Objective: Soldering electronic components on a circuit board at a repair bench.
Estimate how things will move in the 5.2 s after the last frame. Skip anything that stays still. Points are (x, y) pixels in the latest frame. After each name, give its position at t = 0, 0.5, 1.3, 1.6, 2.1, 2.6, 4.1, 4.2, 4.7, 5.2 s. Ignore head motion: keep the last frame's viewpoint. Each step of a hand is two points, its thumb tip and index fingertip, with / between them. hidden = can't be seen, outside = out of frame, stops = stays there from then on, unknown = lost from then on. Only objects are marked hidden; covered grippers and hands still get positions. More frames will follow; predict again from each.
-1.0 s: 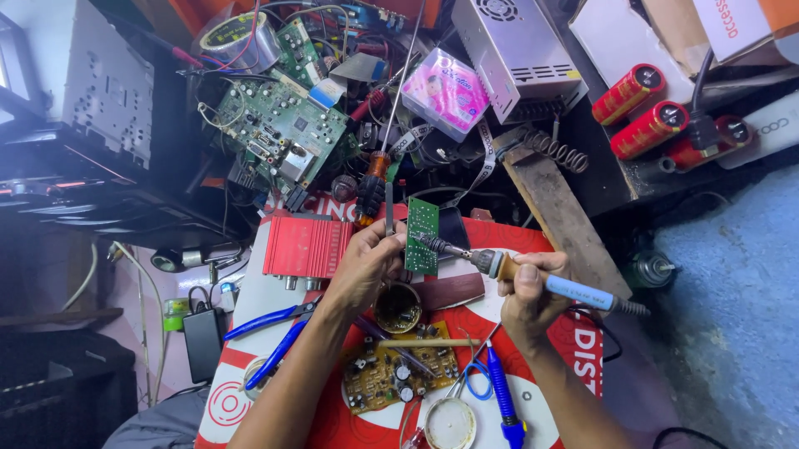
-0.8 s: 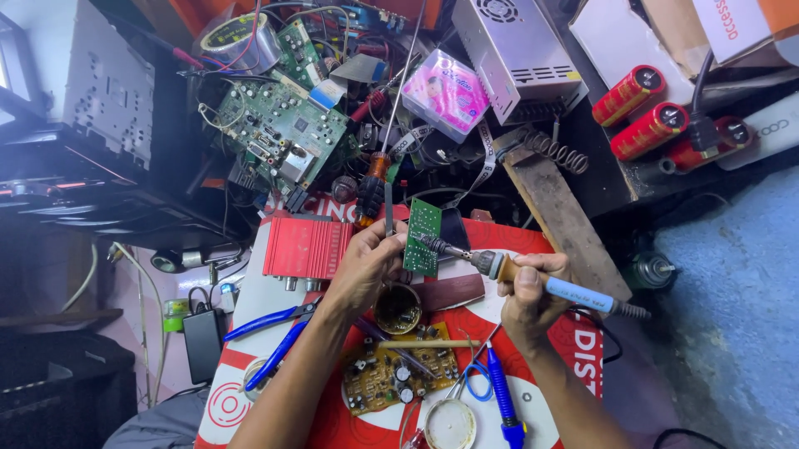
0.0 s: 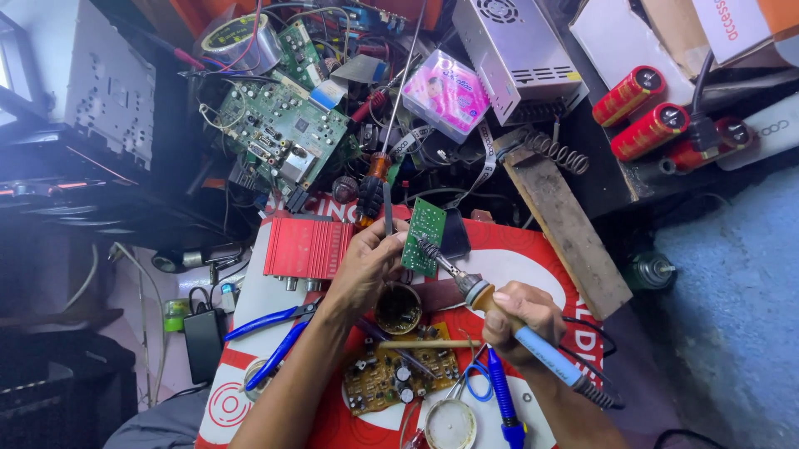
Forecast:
soldering iron with blue handle: (506, 318) (493, 327) (526, 291) (527, 282) (531, 270) (531, 268) (532, 278) (568, 275) (540, 260) (493, 254)
small green circuit board: (424, 237) (425, 237) (426, 236) (427, 237) (428, 239) (429, 242) (433, 253) (433, 250) (433, 250) (433, 240)
metal tweezers: (388, 212) (388, 212) (389, 213) (389, 212) (392, 216) (397, 217) (393, 215) (379, 210) (403, 224) (401, 225)
left hand: (408, 236)/(412, 231) (407, 236)/(410, 236) (411, 237)/(415, 234) (412, 237)/(415, 234) (414, 241)/(418, 237) (417, 243)/(422, 239) (409, 235)/(420, 230) (396, 232)/(412, 227) (403, 242)/(408, 235) (416, 249)/(412, 253)
right hand: (493, 309)/(498, 301) (480, 319)/(490, 314) (529, 283)/(521, 274) (536, 273)/(522, 266) (547, 261)/(527, 261) (547, 255)/(529, 257) (534, 264)/(521, 267) (575, 261)/(564, 255) (528, 257)/(534, 236) (458, 267)/(469, 254)

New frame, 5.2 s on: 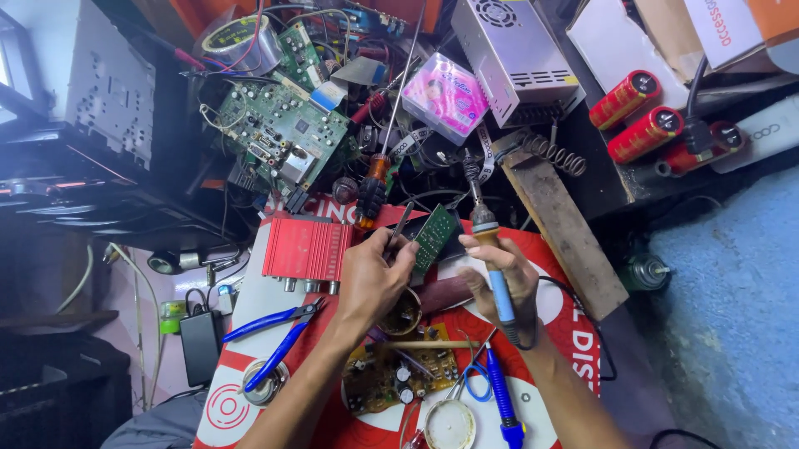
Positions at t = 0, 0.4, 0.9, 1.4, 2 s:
small green circuit board: (432, 239) (445, 247) (452, 257) (447, 263) (451, 265)
metal tweezers: (401, 224) (414, 238) stops
left hand: (415, 249)/(411, 253) (429, 264)/(424, 266) (433, 259)/(435, 261) (440, 265)/(443, 266) (450, 275)/(440, 268)
right hand: (458, 266)/(468, 253) (429, 284)/(466, 250) (429, 303)/(494, 244) (429, 312)/(485, 250) (436, 312)/(486, 251)

